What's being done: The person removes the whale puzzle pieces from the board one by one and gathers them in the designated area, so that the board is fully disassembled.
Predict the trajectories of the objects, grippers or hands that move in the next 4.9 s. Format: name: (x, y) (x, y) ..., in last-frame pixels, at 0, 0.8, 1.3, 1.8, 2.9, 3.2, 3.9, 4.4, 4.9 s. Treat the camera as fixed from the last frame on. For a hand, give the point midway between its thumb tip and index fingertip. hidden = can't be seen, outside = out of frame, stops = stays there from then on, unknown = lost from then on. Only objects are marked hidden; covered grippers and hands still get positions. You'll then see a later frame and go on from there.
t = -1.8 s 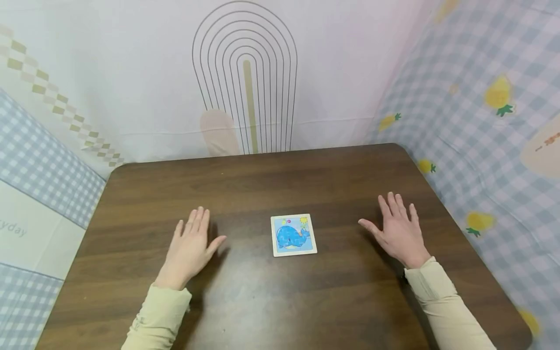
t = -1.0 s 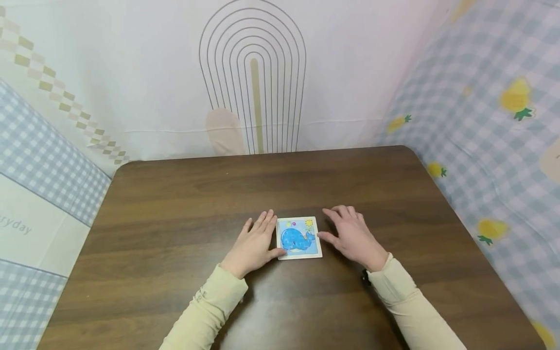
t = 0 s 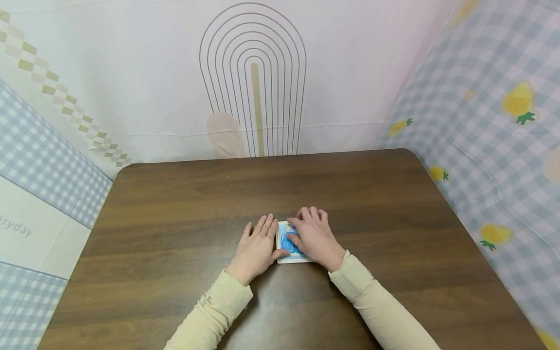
left hand: (285, 235) (286, 241) (285, 239) (286, 240) (286, 246) (286, 245) unknown

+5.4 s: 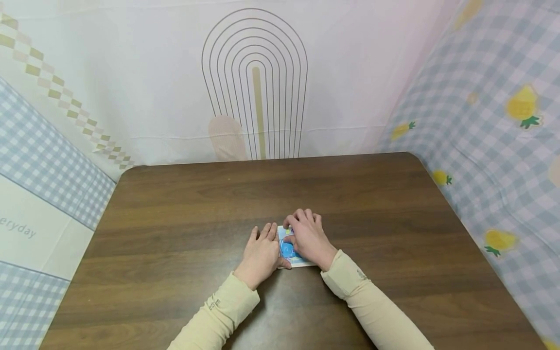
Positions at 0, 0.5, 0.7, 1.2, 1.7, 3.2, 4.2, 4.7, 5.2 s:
pale blue corner puzzle piece: (283, 234) (284, 234) (284, 233) (283, 234) (283, 234) (338, 227) stops
right hand: (286, 234) (286, 233) (286, 234) (286, 234) (286, 234) (340, 225) (341, 228) (340, 226) (333, 220)

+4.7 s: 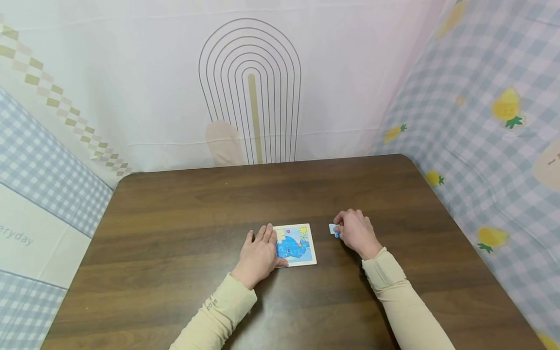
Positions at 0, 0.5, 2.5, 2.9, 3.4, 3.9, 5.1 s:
right hand: (337, 226) (330, 221) (293, 236) stops

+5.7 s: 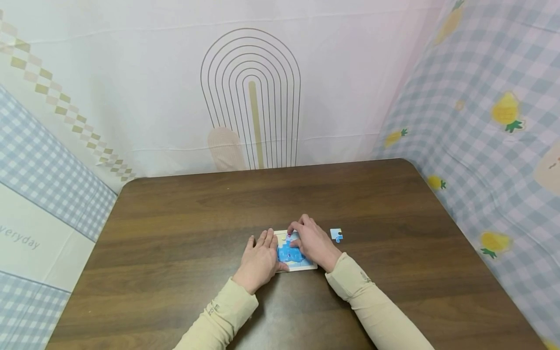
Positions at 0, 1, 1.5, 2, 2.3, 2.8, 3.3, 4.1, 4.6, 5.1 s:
puzzle piece with pink spot: (292, 237) (292, 237) (292, 237) (292, 238) (292, 238) (291, 237) (291, 237) (291, 239) (337, 222) (355, 232)
right hand: (291, 240) (293, 240) (291, 240) (291, 240) (291, 239) (291, 239) (292, 238) (292, 236) (338, 217) (356, 228)

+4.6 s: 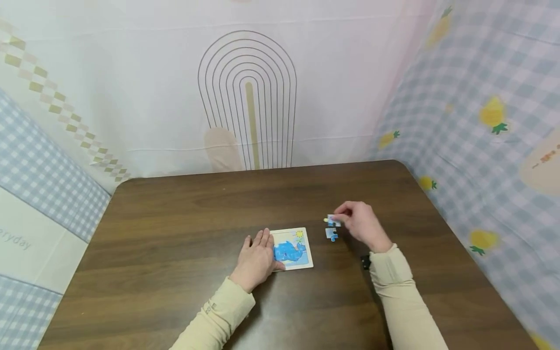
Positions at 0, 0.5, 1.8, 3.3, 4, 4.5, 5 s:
puzzle piece with pink spot: (333, 221) (350, 231) (346, 232) hidden (347, 232) stops
right hand: (334, 217) (351, 227) (349, 231) (323, 227) (301, 236) stops

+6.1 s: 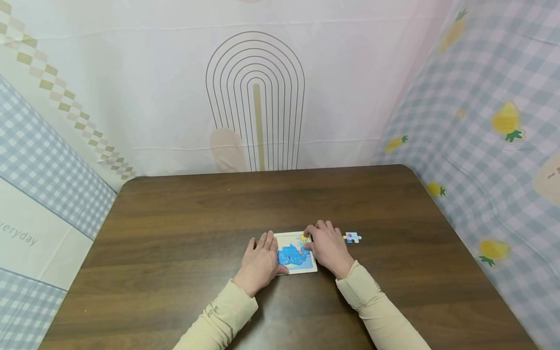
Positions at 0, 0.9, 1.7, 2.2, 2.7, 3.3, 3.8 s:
puzzle piece with yellow sun: (304, 239) (304, 239) (303, 239) (302, 239) (301, 240) (337, 229) (367, 234)
right hand: (306, 241) (308, 240) (307, 241) (305, 240) (305, 241) (340, 227) (370, 229)

